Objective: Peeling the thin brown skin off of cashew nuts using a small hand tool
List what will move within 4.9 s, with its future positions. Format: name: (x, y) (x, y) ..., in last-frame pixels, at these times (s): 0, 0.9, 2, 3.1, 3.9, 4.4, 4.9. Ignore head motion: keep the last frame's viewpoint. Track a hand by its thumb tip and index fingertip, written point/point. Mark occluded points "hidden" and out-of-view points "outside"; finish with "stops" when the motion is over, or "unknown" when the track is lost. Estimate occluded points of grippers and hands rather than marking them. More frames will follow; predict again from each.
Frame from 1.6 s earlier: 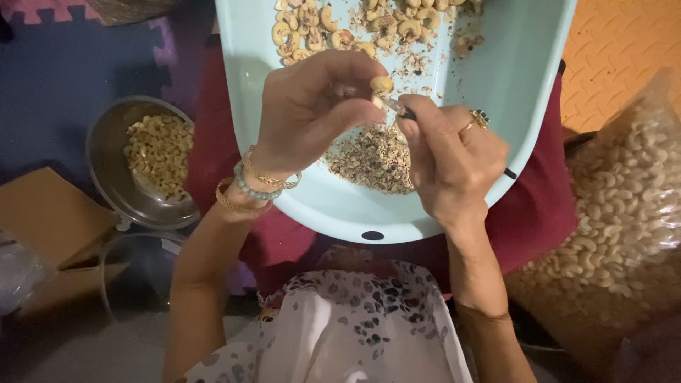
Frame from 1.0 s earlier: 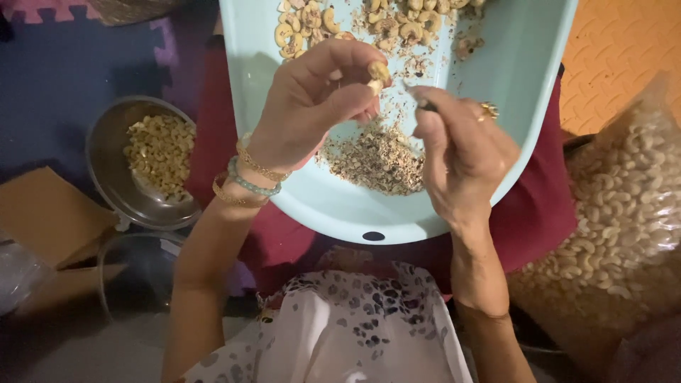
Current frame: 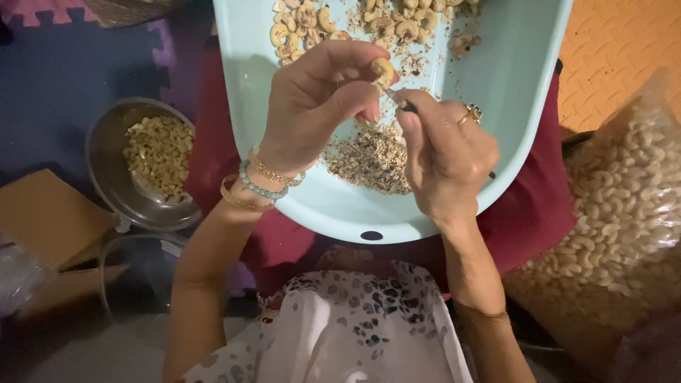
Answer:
small black-handled peeling knife: (406, 105) (409, 103) (415, 100) (440, 115) (446, 115) (405, 117) (398, 117)
pale curved cashew nut: (382, 72) (381, 71) (391, 96) (398, 104) (397, 110) (384, 101) (380, 98)
left hand: (373, 95)/(379, 56) (366, 86)/(380, 60) (387, 112)/(389, 72) (394, 121)/(397, 86) (400, 133)/(404, 103) (380, 136)/(382, 88) (377, 131)/(381, 79)
right hand: (401, 105)/(401, 95) (404, 104)/(403, 92) (409, 108)/(405, 94) (409, 118)/(414, 107) (407, 115)/(412, 100) (397, 123)/(394, 107) (396, 122)/(392, 108)

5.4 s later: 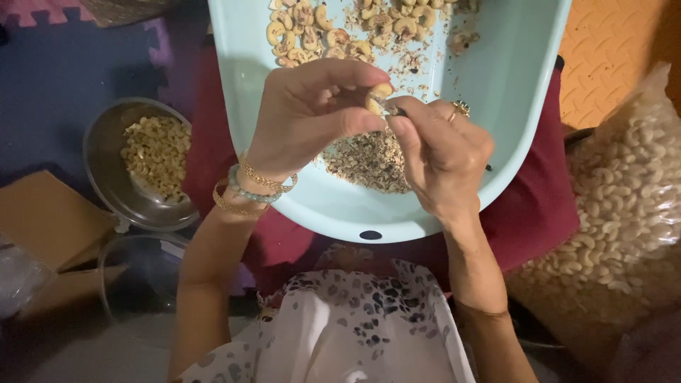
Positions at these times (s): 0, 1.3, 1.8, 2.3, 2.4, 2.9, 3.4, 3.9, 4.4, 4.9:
small black-handled peeling knife: (397, 112) (397, 114) (400, 105) (403, 105) (402, 110) (396, 106) (414, 95) (440, 80) (448, 80) (408, 115)
pale curved cashew nut: (378, 96) (378, 96) (373, 91) (375, 91) (376, 90) (371, 91) (419, 116) (404, 114) (389, 111) (373, 109)
left hand: (376, 127)/(377, 82) (375, 130)/(377, 84) (376, 122)/(374, 74) (379, 123)/(374, 80) (377, 122)/(377, 79) (372, 119)/(369, 77) (368, 92)/(375, 83) (390, 117)/(382, 113) (321, 122)/(324, 127) (373, 131)/(378, 104)
right hand: (391, 115)/(390, 102) (393, 121)/(389, 112) (400, 105)/(402, 89) (406, 112)/(399, 100) (402, 119)/(394, 106) (393, 111)/(388, 105) (412, 98)/(412, 80) (427, 83)/(432, 64) (432, 84)/(433, 66) (376, 119)/(383, 102)

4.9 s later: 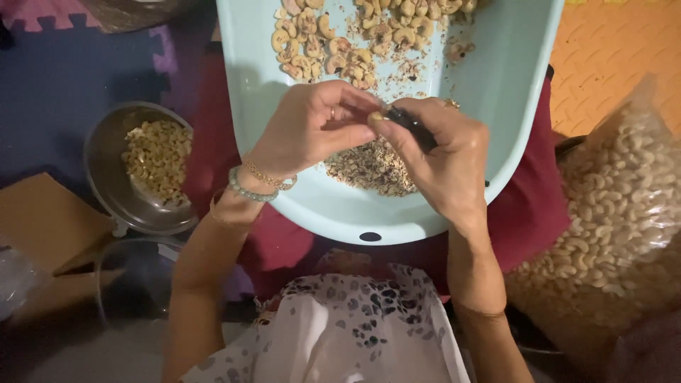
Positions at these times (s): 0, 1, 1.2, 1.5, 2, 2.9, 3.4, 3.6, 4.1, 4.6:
small black-handled peeling knife: (410, 122) (392, 110) (393, 110) (398, 108) (396, 108) (422, 96) (401, 109) (403, 111) (400, 113) (389, 118)
pale curved cashew nut: (376, 116) (378, 85) (379, 84) (378, 83) (377, 83) (374, 88) (376, 96) (377, 96) (374, 100) (372, 106)
left hand: (375, 137)/(380, 112) (369, 114)/(367, 78) (369, 110)/(364, 81) (370, 108)/(364, 81) (363, 105)/(365, 77) (356, 95)/(371, 71) (357, 102)/(377, 78) (356, 101)/(375, 79) (353, 104)/(374, 82) (354, 109)/(371, 91)
right hand: (378, 126)/(385, 110) (392, 116)/(386, 107) (392, 114)/(389, 103) (393, 109)/(391, 96) (394, 111)/(389, 105) (411, 99)/(415, 82) (396, 115)/(395, 101) (397, 117)/(391, 108) (393, 120)/(385, 110) (396, 125)/(378, 129)

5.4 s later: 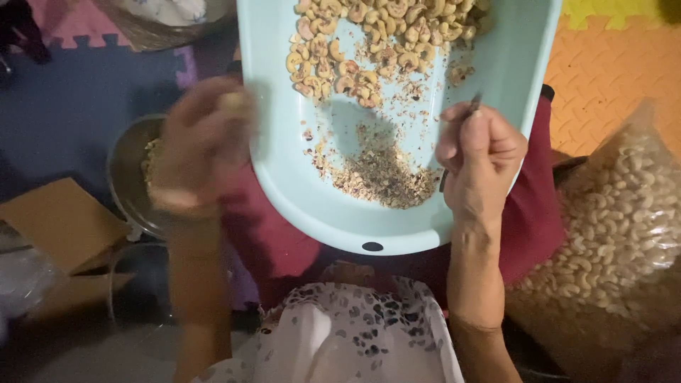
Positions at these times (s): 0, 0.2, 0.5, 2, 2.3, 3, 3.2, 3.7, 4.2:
small black-handled peeling knife: (469, 117) (476, 112) (478, 109) (460, 106) (452, 116) (407, 141) (399, 139) (398, 143) (398, 133)
pale curved cashew nut: (234, 103) (169, 139) hidden hidden hidden hidden hidden hidden hidden
cashew nut with brown skin patches: hidden hidden hidden (427, 106) (418, 117) (384, 111) (381, 113) (378, 121) (378, 113)
left hand: (229, 107)/(248, 94) (165, 146)/(160, 129) (180, 159)/(169, 164) (396, 111)/(404, 79) (401, 138)/(416, 100) (377, 137)/(389, 100) (370, 139)/(382, 101) (370, 148)/(380, 111) (372, 141)/(380, 108)
right hand: (471, 116)/(447, 120) (490, 107)/(458, 108) (499, 100)/(461, 103) (461, 115)/(457, 102) (432, 122)/(438, 104) (403, 148)/(397, 134) (396, 146)/(390, 131) (392, 150)/(387, 137) (392, 134)/(393, 124)

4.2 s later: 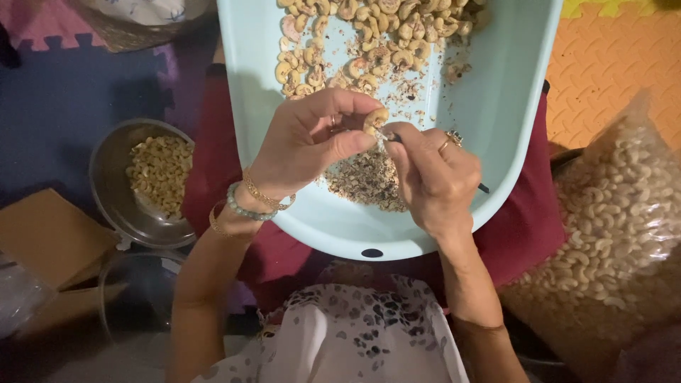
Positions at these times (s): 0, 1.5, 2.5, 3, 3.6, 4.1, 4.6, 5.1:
left hand: (369, 148)/(377, 114) (368, 143)/(375, 111) (375, 149)/(379, 106) (375, 146)/(377, 107) (375, 145)/(382, 109) (379, 140)/(385, 103) stops

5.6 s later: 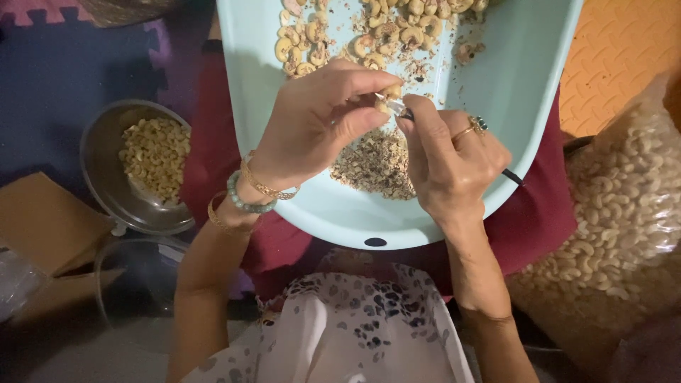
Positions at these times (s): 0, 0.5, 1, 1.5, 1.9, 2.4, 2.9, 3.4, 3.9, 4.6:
small black-handled peeling knife: (408, 114) (422, 111) (415, 111) (407, 119) (414, 115) (413, 106) (430, 100) (416, 105) (410, 110) (436, 90)
cashew nut with brown skin patches: (388, 97) (395, 96) (389, 90) (385, 89) (387, 89) (385, 87) (390, 83) (392, 88) (389, 81) (391, 93)
left hand: (385, 122)/(393, 86) (387, 123)/(403, 88) (385, 117)/(396, 78) (377, 115)/(391, 76) (382, 112)/(395, 75) (385, 112)/(393, 74) (371, 102)/(393, 71) (376, 105)/(397, 74) (376, 106)/(392, 64) (369, 105)/(397, 77)
right hand: (408, 106)/(412, 96) (420, 114)/(416, 98) (413, 115)/(409, 104) (403, 124)/(398, 115) (408, 123)/(402, 115) (409, 112)/(403, 105) (421, 111)/(418, 90) (411, 114)/(408, 98) (405, 113)/(403, 100) (430, 90)/(436, 75)

